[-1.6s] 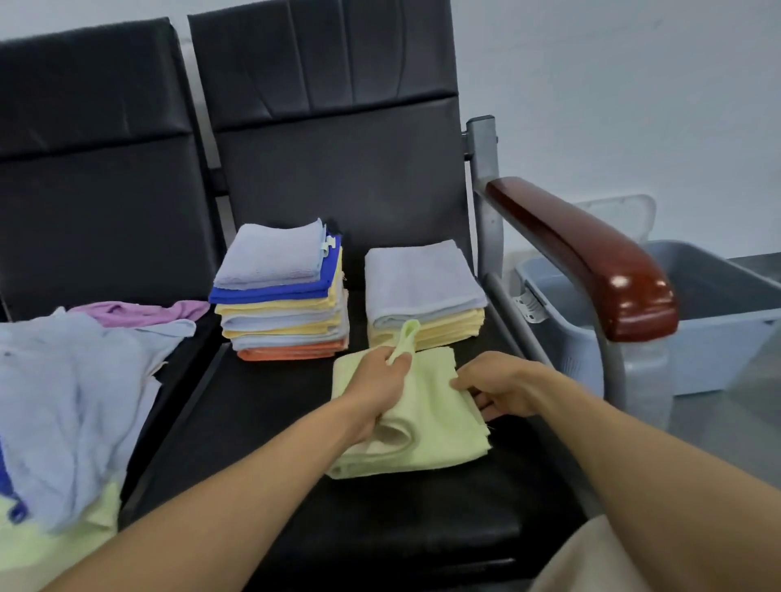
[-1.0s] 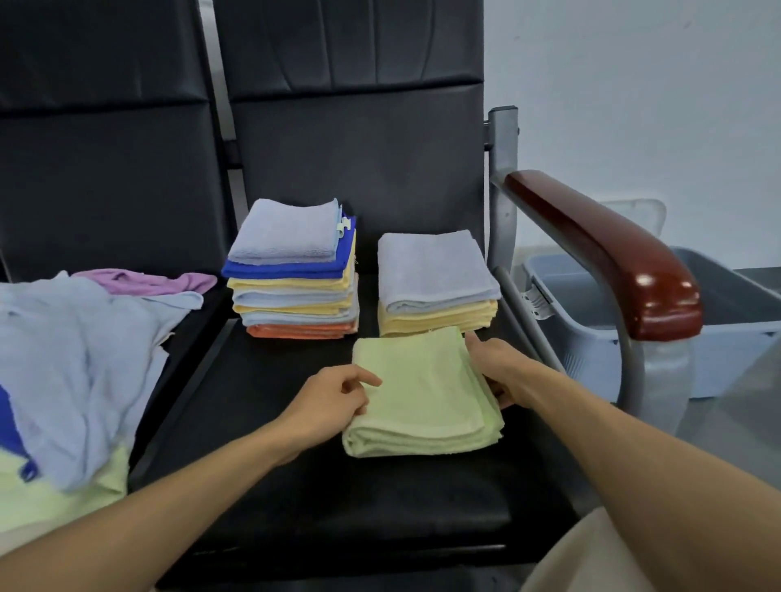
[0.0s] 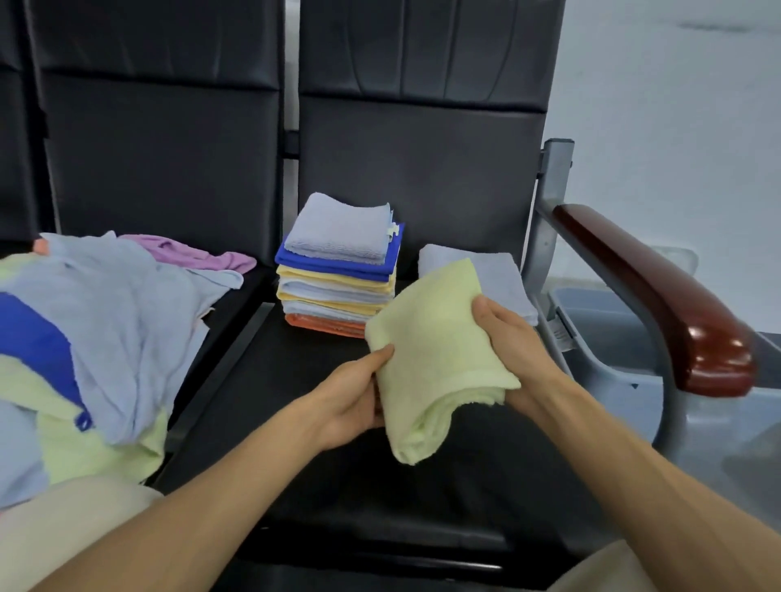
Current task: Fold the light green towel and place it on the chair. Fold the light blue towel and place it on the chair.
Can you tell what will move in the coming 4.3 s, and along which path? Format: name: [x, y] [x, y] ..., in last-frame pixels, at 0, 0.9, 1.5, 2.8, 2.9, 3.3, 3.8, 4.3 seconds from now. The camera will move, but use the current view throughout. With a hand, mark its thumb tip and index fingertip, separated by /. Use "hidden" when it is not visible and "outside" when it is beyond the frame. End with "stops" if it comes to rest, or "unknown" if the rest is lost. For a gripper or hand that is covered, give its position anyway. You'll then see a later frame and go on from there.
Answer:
light green towel: [437, 354] [470, 278] [457, 287] [483, 272] stops
light blue towel: [122, 323] [122, 323] [122, 323] [195, 325] [199, 320] [202, 340] [186, 368] [191, 366]
left hand: [396, 348]/[414, 359] [441, 253]/[434, 228] [429, 286]/[431, 262] [12, 310]/[35, 288] [21, 296]/[33, 275] [72, 295]/[77, 284] outside/[2, 304] [36, 385]/[13, 377]
right hand: [475, 298]/[452, 303] [516, 250]/[512, 240] [500, 275]/[502, 259] [140, 286]/[138, 303] [152, 268]/[149, 288] [130, 331]/[127, 338] [157, 318]/[189, 302] [156, 290]/[167, 311]

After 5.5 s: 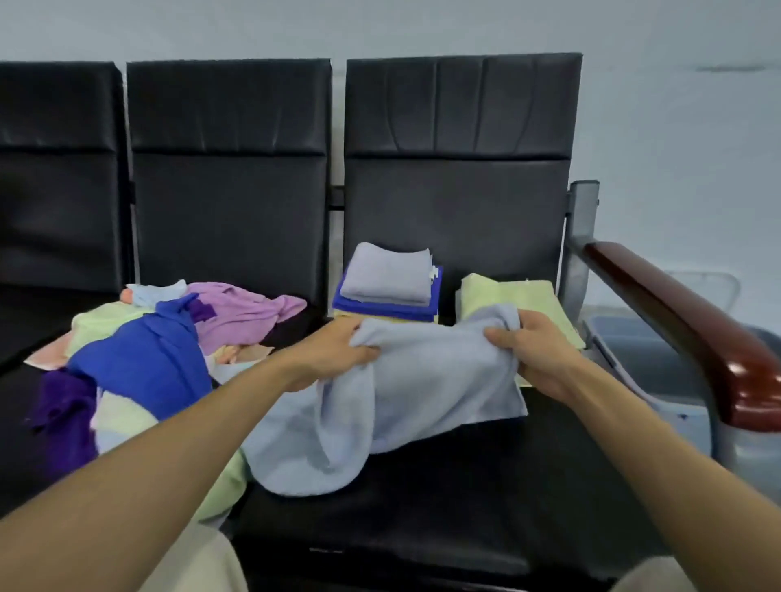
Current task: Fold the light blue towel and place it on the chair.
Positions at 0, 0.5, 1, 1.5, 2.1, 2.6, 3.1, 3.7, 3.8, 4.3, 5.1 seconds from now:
light blue towel: [397, 391] [389, 426] [387, 426] [401, 403] [468, 326] [448, 354] [452, 361] [420, 373] [415, 377] [445, 343] [452, 352]
left hand: [380, 352]/[381, 340] [380, 450]/[362, 407] [384, 410]/[379, 412] [364, 337]/[377, 349] [325, 91]/[340, 103] [270, 108]/[260, 95] [225, 117]/[258, 127] [207, 117]/[217, 117] [217, 110]/[231, 124] [252, 146]/[248, 147] [210, 88]/[223, 104]
right hand: [487, 333]/[478, 320] [455, 412]/[464, 394] [471, 391]/[469, 406] [500, 350]/[480, 353] [570, 153]/[630, 75] [681, 112]/[654, 133] [726, 107]/[689, 133] [671, 158]/[657, 161] [667, 154]/[654, 166] [646, 170]/[690, 200] [727, 93]/[718, 126]

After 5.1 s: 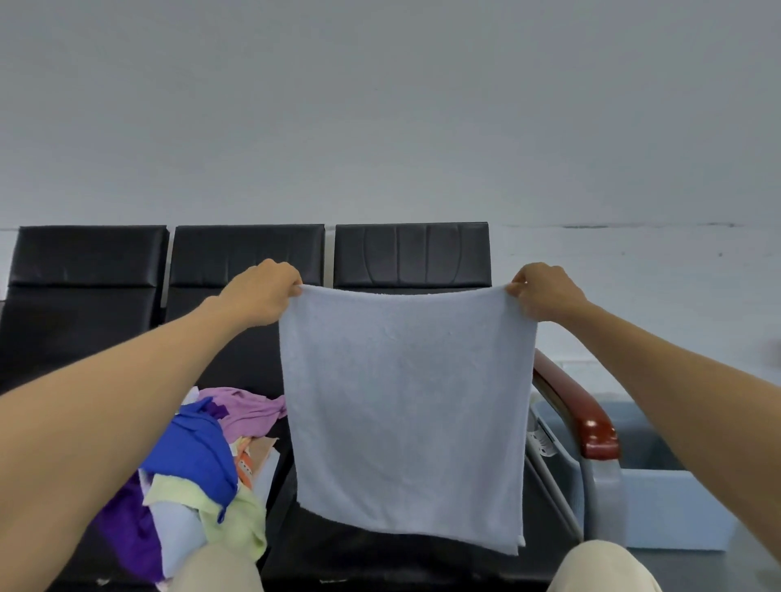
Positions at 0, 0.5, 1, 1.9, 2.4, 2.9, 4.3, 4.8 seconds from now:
light blue towel: [409, 413] [410, 444] [412, 480] [410, 489] [405, 493] [410, 504] [430, 503] [423, 447]
left hand: [290, 288]/[292, 292] [322, 336]/[328, 336] [340, 434]/[342, 434] [332, 475]/[327, 497] [333, 496]/[319, 488] [342, 451]/[341, 473] [399, 480]/[412, 479] [402, 446]/[418, 455]
right hand: [513, 285]/[518, 296] [492, 340]/[494, 345] [482, 420]/[484, 429] [488, 494]/[497, 499] [479, 502]/[492, 493] [475, 491]/[476, 503] [436, 474]/[449, 464] [428, 412]/[424, 410]

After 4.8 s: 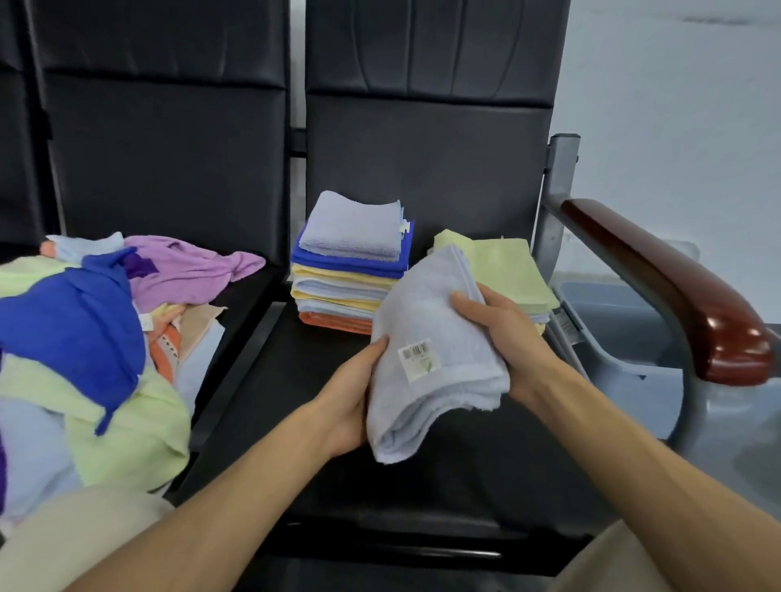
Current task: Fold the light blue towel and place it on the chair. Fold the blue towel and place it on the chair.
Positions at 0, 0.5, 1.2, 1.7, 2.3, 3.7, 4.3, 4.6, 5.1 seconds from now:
light blue towel: [433, 348] [475, 312] [487, 264] stops
dark blue towel: [73, 327] [73, 327] [73, 327] [73, 327] [73, 327] [240, 364] [354, 427] [369, 439] [363, 431]
left hand: [397, 340]/[422, 356] [437, 288]/[429, 263] [457, 256]/[440, 249] [453, 285]/[444, 254] [190, 312]/[209, 302] [271, 333]/[299, 310] [419, 349]/[422, 362] [421, 386]/[423, 376] [389, 362]/[393, 384]
right hand: [448, 294]/[439, 290] [520, 296]/[503, 278] [522, 262]/[523, 262] [531, 288]/[532, 275] [321, 315]/[315, 311] [280, 327]/[286, 336] [443, 342]/[454, 365] [421, 370]/[439, 373] [442, 351]/[447, 374]

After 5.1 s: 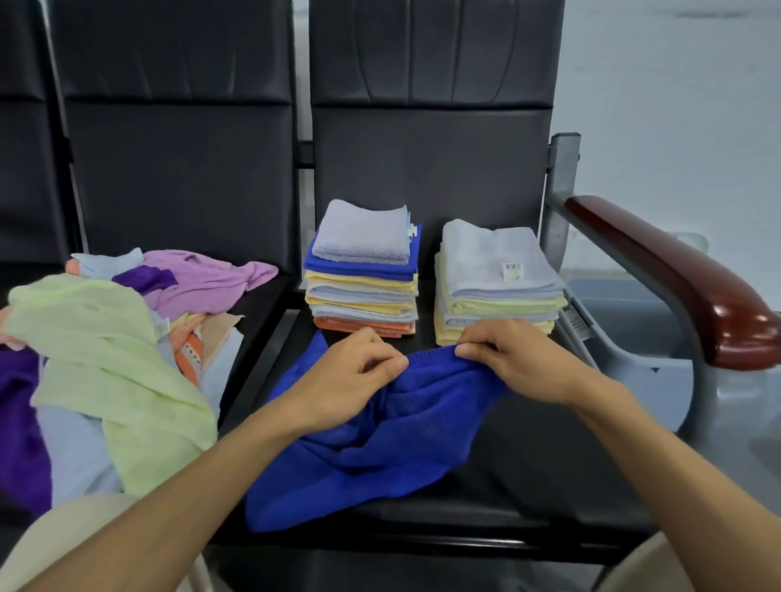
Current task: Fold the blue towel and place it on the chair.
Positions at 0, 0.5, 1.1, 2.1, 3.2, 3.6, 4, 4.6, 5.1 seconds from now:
dark blue towel: [381, 430] [399, 414] [426, 397] [408, 329] [410, 444] [410, 446] [411, 438] [414, 430] [417, 422]
left hand: [405, 358]/[410, 378] [387, 394]/[399, 400] [325, 335]/[329, 340] [265, 255]/[278, 261] [314, 357]/[315, 363] [327, 371]/[314, 359] [326, 370]/[322, 358] [323, 368]/[319, 353] [327, 360]/[309, 365]
right hand: [455, 346]/[462, 368] [498, 297]/[483, 305] [548, 314]/[520, 310] [544, 278]/[535, 289] [496, 387]/[496, 387] [477, 398]/[478, 388] [479, 383]/[474, 372] [493, 376]/[487, 359] [490, 369]/[514, 369]

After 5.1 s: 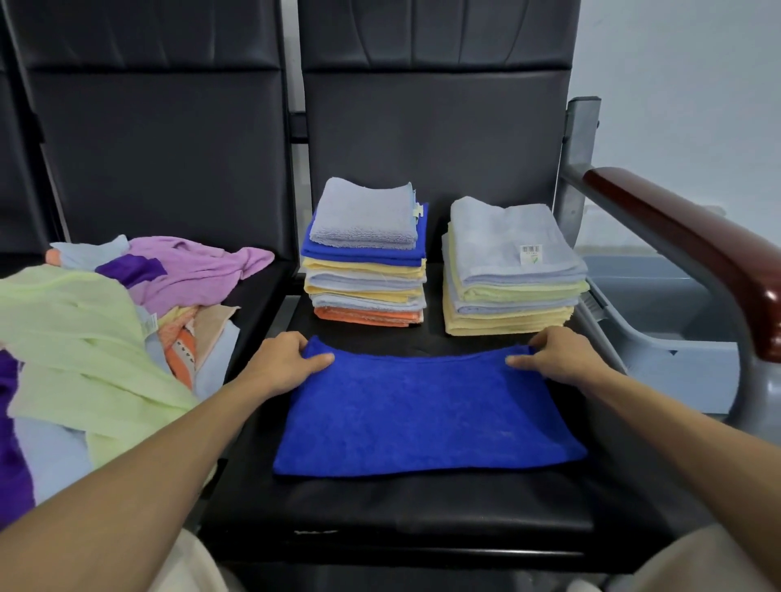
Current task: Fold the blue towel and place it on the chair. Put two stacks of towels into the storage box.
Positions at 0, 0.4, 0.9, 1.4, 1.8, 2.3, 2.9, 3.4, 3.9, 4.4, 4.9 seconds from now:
dark blue towel: [425, 410] [417, 402] [469, 408] [498, 426] [491, 409] [491, 406] [495, 287] [519, 231] [517, 230] [501, 225] [501, 225]
left hand: [331, 354]/[311, 361] [309, 358]/[298, 364] [423, 323]/[431, 331] [528, 374]/[511, 357] [468, 441]/[442, 416] [458, 391]/[445, 446] [435, 261]/[440, 253] [475, 221]/[473, 172] [459, 238]/[453, 213] [295, 150]/[316, 147] [306, 201]/[308, 209]
right hand: [506, 360]/[531, 359] [513, 357]/[522, 375] [529, 398]/[528, 403] [543, 385]/[530, 401] [511, 386]/[530, 397] [519, 368]/[519, 374] [539, 245]/[516, 245] [551, 218]/[547, 215] [565, 250]/[567, 227] [502, 191]/[501, 170] [411, 194]/[413, 210]

